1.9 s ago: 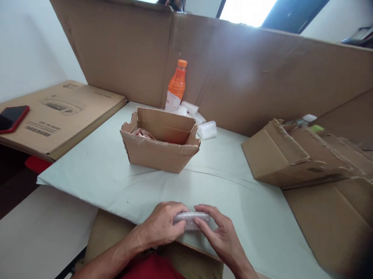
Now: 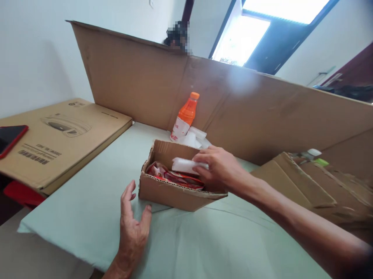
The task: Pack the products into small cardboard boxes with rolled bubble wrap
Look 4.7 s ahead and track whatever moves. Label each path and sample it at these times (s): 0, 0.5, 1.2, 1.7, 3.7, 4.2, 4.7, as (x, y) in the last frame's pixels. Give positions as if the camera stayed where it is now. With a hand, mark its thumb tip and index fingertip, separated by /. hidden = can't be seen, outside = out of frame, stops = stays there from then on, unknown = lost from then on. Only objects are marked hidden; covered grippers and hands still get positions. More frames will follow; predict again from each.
bubble wrap piece: (188, 165) (173, 168) (179, 170) (179, 170) hidden hidden hidden
small cardboard box with red and brown snack packs: (178, 182) (178, 177) (183, 179) (205, 189) hidden (136, 113) (136, 113)
small cardboard box with red snack packs: (291, 186) (291, 186) (291, 186) (291, 186) (291, 186) (291, 186) (311, 199)
left hand: (146, 203)/(133, 184) (149, 206)/(138, 186) (141, 198)/(131, 180) (169, 219)/(167, 196) unknown
right hand: (196, 165)/(196, 168) (184, 170)/(183, 174) (217, 206)/(215, 192) (217, 198)/(216, 187) (148, 177)/(146, 164) (147, 176)/(145, 165) (275, 178)/(278, 164)

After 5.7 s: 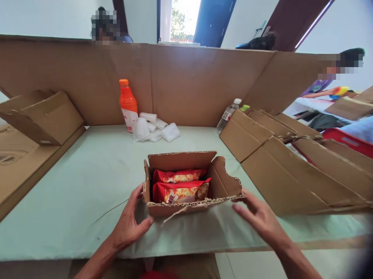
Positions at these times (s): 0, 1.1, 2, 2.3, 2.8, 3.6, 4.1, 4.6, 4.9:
small cardboard box with red snack packs: (189, 186) (135, 161) (135, 158) (135, 158) (136, 156) (130, 148) stops
bubble wrap piece: (171, 133) (171, 133) (171, 133) (171, 133) (171, 133) (171, 133) (171, 133) (186, 172) (184, 195)
left hand: (152, 215)/(145, 185) (119, 178)/(115, 175) unknown
right hand: (232, 203)/(228, 193) (179, 129)/(180, 126) (207, 163)/(204, 163) (189, 176)/(181, 163) (178, 172)/(174, 160) (160, 177)/(161, 159) (186, 179)/(177, 167) (190, 184)/(183, 183) (189, 202)/(184, 199)

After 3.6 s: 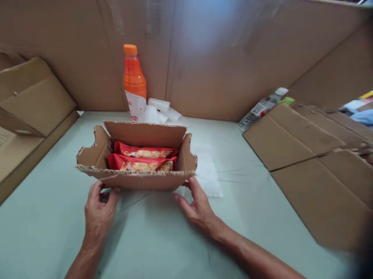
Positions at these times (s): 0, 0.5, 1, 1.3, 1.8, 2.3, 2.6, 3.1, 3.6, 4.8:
bubble wrap piece: (206, 172) (206, 172) (215, 196) (219, 236) (213, 219) (223, 255) (217, 235) (216, 246) (204, 255) (149, 160)
left hand: (119, 187)/(111, 179) (119, 188)/(96, 171) (151, 228)/(150, 206) (198, 240)/(198, 210) (194, 222)/(192, 196) (197, 242)/(203, 217) (196, 219)/(199, 201) (199, 239)/(191, 202) (162, 214)/(164, 187) (116, 179)/(118, 162)
right hand: (177, 194)/(180, 170) (212, 199)/(201, 182) (219, 208)/(208, 204) (222, 239)/(211, 229) (211, 245)/(201, 227) (221, 243)/(208, 236) (216, 226)/(214, 210) (218, 245)/(216, 226) (208, 240)/(208, 238) (167, 156)/(169, 162)

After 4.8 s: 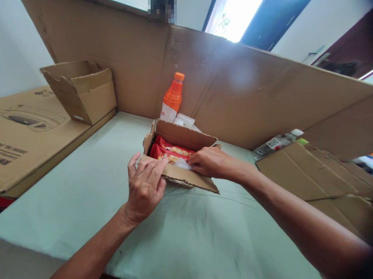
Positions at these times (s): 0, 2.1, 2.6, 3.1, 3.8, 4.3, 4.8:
small cardboard box with red snack packs: (181, 157) (124, 162) (22, 129) (53, 124) stops
bubble wrap piece: (182, 164) (138, 157) hidden hidden hidden hidden hidden
left hand: (159, 173)/(168, 160) (94, 205)/(58, 179) (8, 155)/outside (35, 165)/outside (183, 202)/(182, 189) outside (181, 239)/(185, 226)
right hand: (196, 165)/(197, 170) (147, 169)/(148, 154) (119, 174)/(113, 164) (119, 175)/(112, 168) (163, 265)/(159, 253) unknown

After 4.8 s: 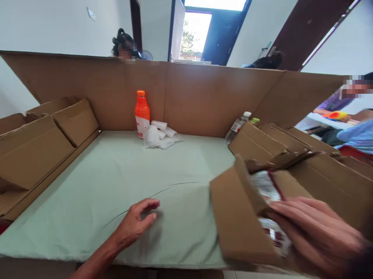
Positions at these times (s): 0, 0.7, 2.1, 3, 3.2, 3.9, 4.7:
small cardboard box with white and blue snack bags: hidden (196, 228) (177, 163) (164, 159) (163, 158) (165, 147) (165, 147)
bubble wrap piece: hidden hidden (173, 133) (228, 152) (227, 162) (213, 169) (214, 173)
left hand: (155, 214)/(160, 205) (155, 225)/(152, 210) (148, 180)/(144, 173) (148, 178)/(144, 173) (148, 177)/(144, 172) (145, 174)/(138, 160) (143, 177)/(142, 169)

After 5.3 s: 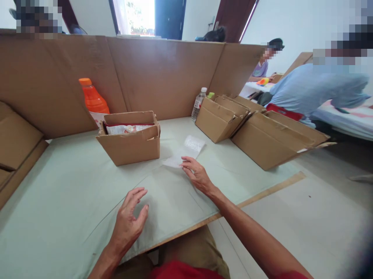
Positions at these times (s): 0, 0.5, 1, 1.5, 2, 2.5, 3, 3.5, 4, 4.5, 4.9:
small cardboard box with white and blue snack bags: (131, 139) (131, 139) (131, 139) (131, 139) (131, 139) (131, 139) (131, 139) (131, 139) (136, 136) (132, 165) (128, 165)
bubble wrap piece: (185, 153) (177, 181) (177, 179) (173, 182) (172, 191) (173, 199) (170, 193) (168, 209) (177, 174) (148, 133) (119, 167)
left hand: (144, 205)/(147, 193) (166, 195)/(163, 178) (166, 199)/(168, 181) (165, 199)/(169, 186) (164, 207)/(168, 192) (162, 214)/(166, 196) (158, 206)/(149, 188) (164, 209)/(157, 186) (120, 140)/(128, 133) (115, 197)/(128, 191) (113, 197)/(124, 192)
right hand: (183, 168)/(177, 168) (191, 195)/(188, 190) (182, 206)/(175, 203) (185, 210)/(179, 203) (187, 210)/(182, 200) (185, 212)/(179, 203) (179, 203)/(174, 194) (176, 211)/(173, 203) (183, 175)/(183, 176) (156, 136)/(157, 136) (131, 162)/(133, 165)

